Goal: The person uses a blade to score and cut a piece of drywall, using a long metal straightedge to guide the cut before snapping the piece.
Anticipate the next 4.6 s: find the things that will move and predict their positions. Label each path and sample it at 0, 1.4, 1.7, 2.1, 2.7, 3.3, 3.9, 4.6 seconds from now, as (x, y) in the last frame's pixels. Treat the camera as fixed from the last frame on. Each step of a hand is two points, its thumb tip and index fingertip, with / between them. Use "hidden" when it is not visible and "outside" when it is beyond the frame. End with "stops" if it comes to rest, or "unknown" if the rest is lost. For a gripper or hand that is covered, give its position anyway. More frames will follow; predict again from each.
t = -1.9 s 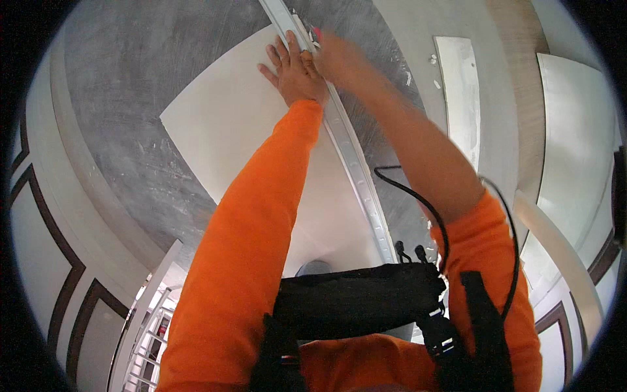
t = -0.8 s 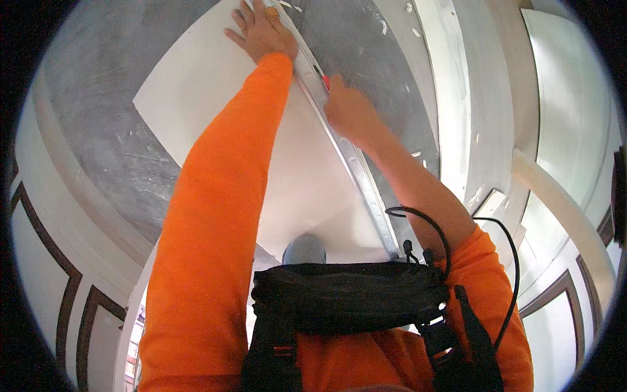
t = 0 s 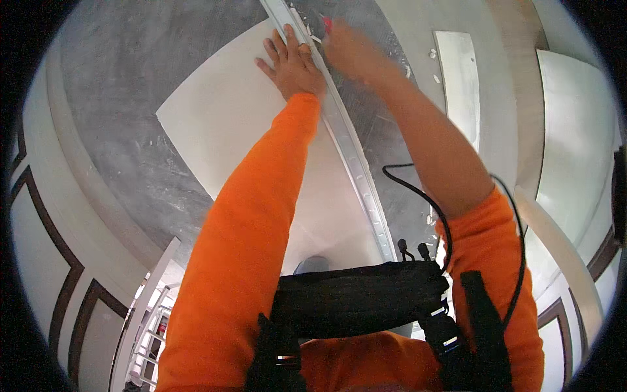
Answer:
long metal straightedge: (341, 132) (341, 147) (347, 157) (341, 159) (330, 149) (318, 143) (322, 149) (358, 199)
red utility knife: (327, 24) (346, 124) (373, 192) (389, 223) (380, 217) (374, 209) (395, 278) (382, 232)
left hand: (304, 49)/(287, 25) (294, 39)/(276, 22) (291, 35)/(273, 18) (285, 33)/(269, 18) (285, 23)/(269, 10) (270, 27)/(256, 20) (278, 31)/(271, 20) (358, 161)/(338, 140)
right hand: (325, 42)/(337, 36) (352, 142)/(356, 130) (372, 206)/(378, 199) (385, 234)/(392, 228) (381, 227)/(385, 220) (376, 225)/(381, 214) (392, 283)/(397, 276) (382, 243)/(385, 239)

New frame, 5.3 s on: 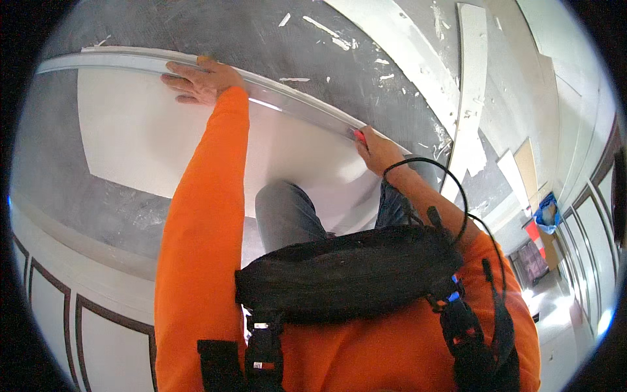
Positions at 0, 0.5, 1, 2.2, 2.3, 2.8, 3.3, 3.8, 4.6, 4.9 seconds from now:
long metal straightedge: (251, 89) (261, 86) (266, 99) (244, 89) (250, 89) (253, 92) (266, 99) (263, 99) (242, 86) (246, 89)
red utility knife: (360, 136) (391, 100) hidden (378, 141) (410, 159) (361, 130) (435, 177) (427, 174) (300, 100) (400, 152)
left hand: (199, 57)/(168, 68) (199, 55)/(168, 65) (182, 58)/(153, 68) (184, 61)/(157, 69) (188, 59)/(161, 66) (189, 56)/(162, 64) (185, 59)/(160, 65) (179, 61)/(157, 64) (188, 62)/(162, 66) (186, 63)/(160, 70)
right hand: (359, 143)/(366, 135) (386, 101)/(389, 98) (469, 13)/(465, 7) (389, 150)/(388, 143) (415, 166)/(416, 160) (372, 138)/(371, 132) (438, 185)/(438, 180) (433, 180)/(427, 172) (315, 108)/(313, 101) (408, 159)/(405, 151)

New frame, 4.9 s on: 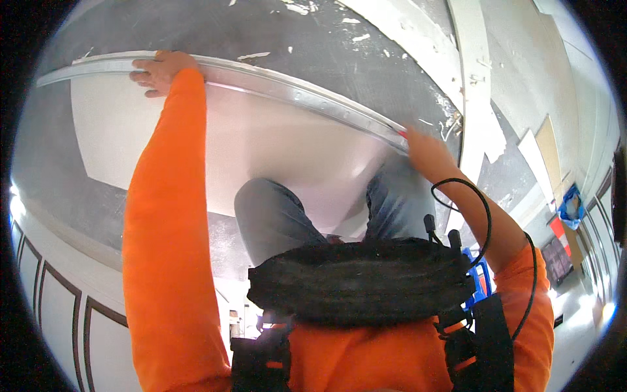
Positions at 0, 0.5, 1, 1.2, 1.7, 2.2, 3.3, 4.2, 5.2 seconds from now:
long metal straightedge: (220, 75) (224, 75) (221, 75) (228, 79) (239, 94) (184, 70) (189, 64) (165, 56) (160, 54)
red utility knife: (404, 134) (335, 93) (342, 102) (407, 137) (494, 205) (227, 61) (192, 44) (154, 27) (112, 46)
left hand: (155, 56)/(135, 66) (156, 53)/(135, 64) (157, 54)/(134, 64) (157, 53)/(135, 64) (176, 72)/(148, 65) (120, 61)/(107, 75) (131, 61)/(116, 67) (137, 54)/(126, 60) (147, 54)/(130, 60)
right hand: (413, 142)/(410, 133) (350, 105)/(353, 100) (356, 112)/(355, 106) (418, 143)/(418, 138) (494, 209)/(495, 202) (243, 69)/(248, 62) (198, 52)/(206, 42) (156, 37)/(162, 28) (120, 47)/(127, 41)

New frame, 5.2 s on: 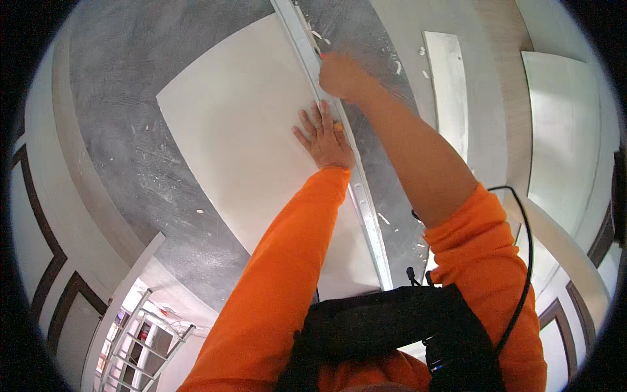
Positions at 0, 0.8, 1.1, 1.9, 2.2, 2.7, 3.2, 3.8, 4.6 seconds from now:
long metal straightedge: (348, 145) (347, 134) (347, 145) (339, 162) (339, 165) (346, 143) (356, 134) (346, 166) (325, 150)
red utility knife: (322, 57) (304, 8) (323, 58) (368, 192) (390, 268) (322, 23) (340, 41) (364, 170) (366, 189)
left hand: (338, 125)/(322, 102) (339, 126)/(323, 102) (340, 122)/(323, 100) (332, 119)/(317, 95) (334, 118)/(319, 94) (341, 122)/(322, 100) (353, 123)/(336, 99) (336, 120)/(319, 97) (335, 117)/(315, 94)
right hand: (328, 76)/(332, 75) (308, 33)/(318, 36) (329, 87)/(333, 83) (370, 202)/(372, 197) (389, 269)/(392, 264) (321, 45)/(333, 49) (323, 29)/(330, 32) (365, 183)/(370, 173) (368, 204)/(371, 199)

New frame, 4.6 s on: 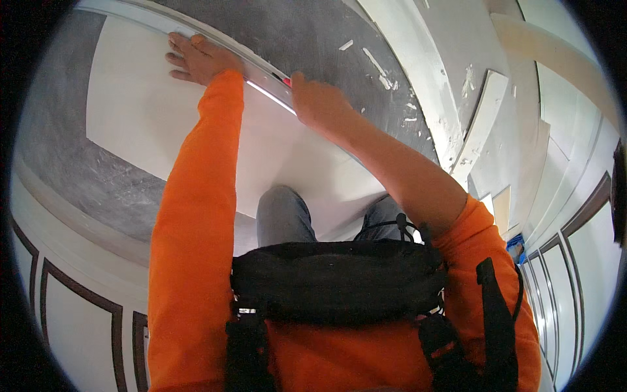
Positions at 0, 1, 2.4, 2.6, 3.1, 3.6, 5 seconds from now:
white drywall panel: (245, 135) (245, 135) (245, 135) (245, 135) (245, 135) (245, 135) (325, 208)
long metal straightedge: (250, 72) (259, 101) (416, 65) (449, 137) stops
red utility knife: (287, 81) (412, 201) (457, 161) (394, 152) (388, 152) (404, 154) (420, 218)
left hand: (198, 38)/(173, 37) (183, 49)/(165, 40) (306, 62)/(291, 31) (230, 124)/(196, 124) (250, 131)/(216, 125) (235, 108)/(203, 106) (359, 184)/(355, 157)
right hand: (299, 95)/(302, 89) (415, 209)/(417, 205) (449, 161)/(458, 156) (392, 158)/(396, 144) (388, 159)/(392, 135) (404, 160)/(405, 148) (409, 225)/(416, 221)

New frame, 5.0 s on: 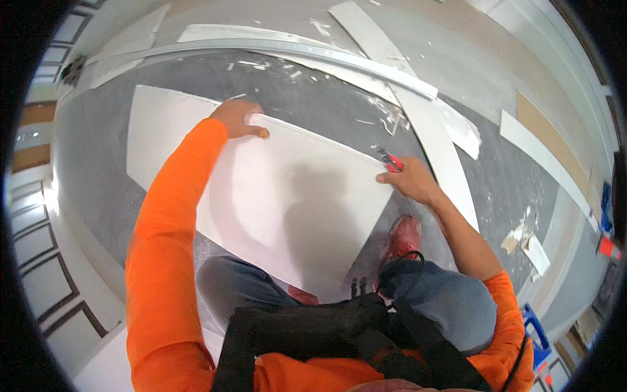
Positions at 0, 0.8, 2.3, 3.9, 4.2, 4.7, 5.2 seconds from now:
white drywall panel: (260, 181) (181, 207) (178, 160) (271, 139) (215, 132) (146, 218) (184, 253)
red utility knife: (392, 162) (372, 154) (280, 45) (463, 45) (401, 21) (517, 99) (405, 117)
left hand: (266, 134)/(255, 117) (199, 158)/(189, 143) (212, 106)/(205, 98) (317, 95)/(311, 66) (111, 184)/(102, 161) (145, 175)/(136, 162) (187, 194)/(180, 179)
right hand: (380, 177)/(397, 175) (366, 197)/(373, 154) (261, 81)/(278, 65) (447, 72)/(445, 65) (394, 58)/(399, 33) (514, 106)/(515, 93) (390, 129)/(374, 73)

